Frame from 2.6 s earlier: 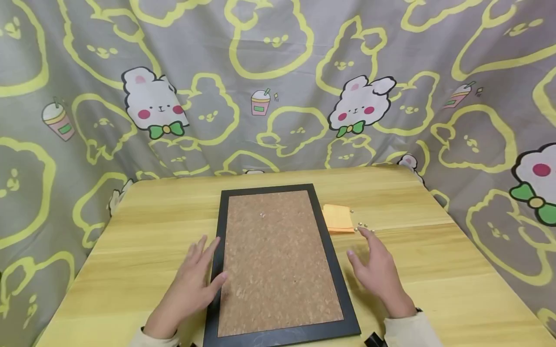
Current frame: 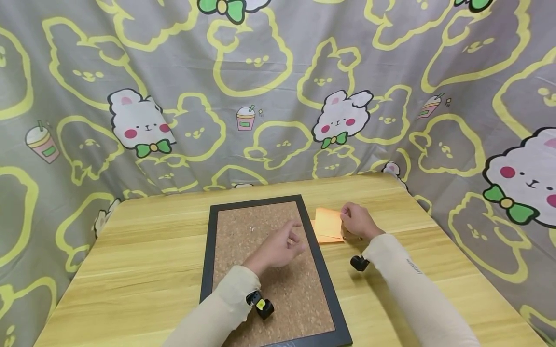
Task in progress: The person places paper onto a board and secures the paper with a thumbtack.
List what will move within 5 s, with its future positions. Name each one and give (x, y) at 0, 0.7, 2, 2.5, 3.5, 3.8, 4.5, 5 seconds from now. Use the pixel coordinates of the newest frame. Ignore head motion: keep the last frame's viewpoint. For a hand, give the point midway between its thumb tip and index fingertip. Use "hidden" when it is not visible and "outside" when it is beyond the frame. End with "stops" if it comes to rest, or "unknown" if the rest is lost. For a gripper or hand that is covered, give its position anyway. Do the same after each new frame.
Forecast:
orange square paper note: (328, 223) (329, 228) (314, 222) (309, 223) (271, 225) (256, 226) (242, 227) (235, 224)
left hand: (305, 236) (304, 236) (294, 234) (273, 246) (220, 243) (217, 242) (212, 243) (211, 245)
right hand: (343, 216) (340, 218) (324, 212) (320, 214) (282, 218) (268, 219) (254, 220) (246, 218)

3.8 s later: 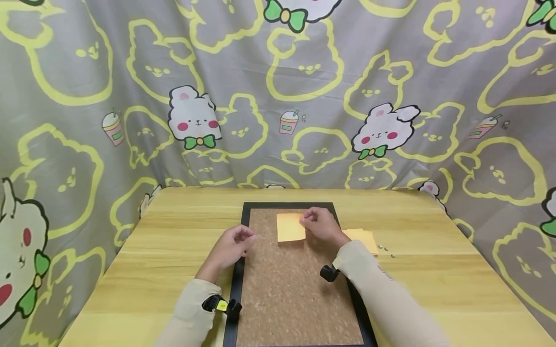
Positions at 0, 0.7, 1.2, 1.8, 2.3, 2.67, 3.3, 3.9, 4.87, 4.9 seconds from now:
orange square paper note: (291, 227) (276, 227) (270, 223) (263, 220) stops
right hand: (302, 222) (288, 222) (280, 218) (274, 215) (271, 215) (271, 215) (272, 212) (322, 200) (391, 252) (391, 253)

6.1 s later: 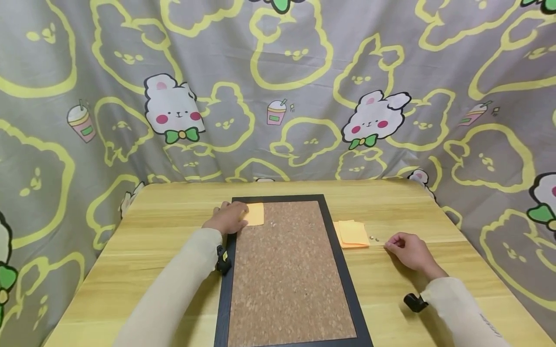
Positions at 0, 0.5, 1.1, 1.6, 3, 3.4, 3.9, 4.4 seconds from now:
small metal thumbtack: (385, 245) (384, 237) (366, 225) (345, 219) (287, 204) (272, 204) (257, 204) (250, 204)
right hand: (390, 248) (387, 239) (369, 227) (347, 220) (287, 210) (272, 209) (257, 208) (251, 208)

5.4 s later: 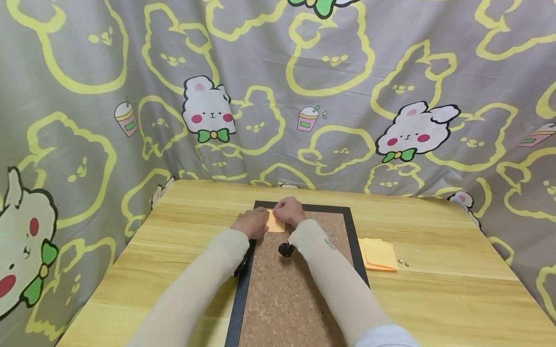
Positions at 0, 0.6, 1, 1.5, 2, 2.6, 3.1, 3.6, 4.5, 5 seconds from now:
left hand: (269, 222) (268, 222) (268, 222) (269, 222) (269, 223) (269, 223) (268, 223) (270, 223) (279, 221) (347, 234)
right hand: (275, 213) (275, 213) (275, 214) (277, 213) (280, 213) (280, 213) (281, 213) (288, 220) (355, 218) (405, 239)

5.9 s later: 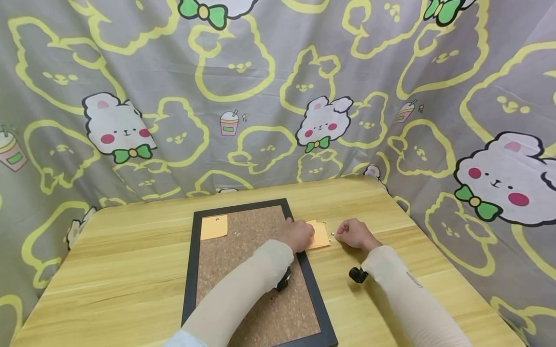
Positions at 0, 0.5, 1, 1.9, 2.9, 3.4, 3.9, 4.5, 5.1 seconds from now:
orange square paper note: (318, 233) (317, 232) (317, 231) (312, 227) (282, 216) (272, 216) (258, 217) (246, 218) (240, 219)
small metal thumbtack: (336, 234) (337, 234) (337, 234) (335, 232) (329, 225) (323, 222) (314, 222) (305, 225) (301, 225)
left hand: (309, 243) (314, 238) (307, 236) (303, 227) (273, 225) (263, 226) (250, 227) (239, 228) (232, 231)
right hand: (339, 239) (340, 239) (340, 238) (337, 234) (331, 228) (326, 225) (318, 226) (308, 227) (303, 228)

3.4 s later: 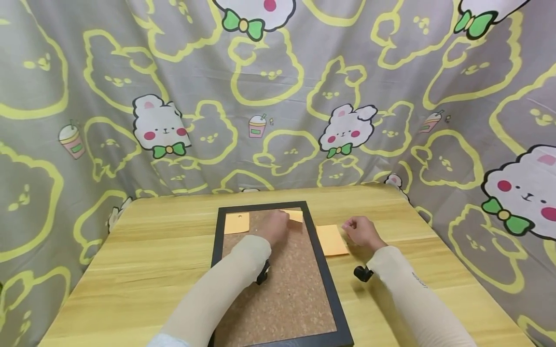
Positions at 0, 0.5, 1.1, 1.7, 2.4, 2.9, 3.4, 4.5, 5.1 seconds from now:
orange square paper note: (293, 216) (280, 216) (269, 217) (262, 217) stops
small metal thumbtack: (343, 226) (334, 225) (325, 227) (321, 227) (320, 226) (312, 232) (303, 243) (270, 216) (264, 213)
left hand: (284, 225) (272, 225) (261, 225) (255, 228) (260, 238) stops
right hand: (346, 229) (337, 229) (328, 229) (323, 230) (322, 226) (313, 235) (306, 247) (269, 218) (265, 215)

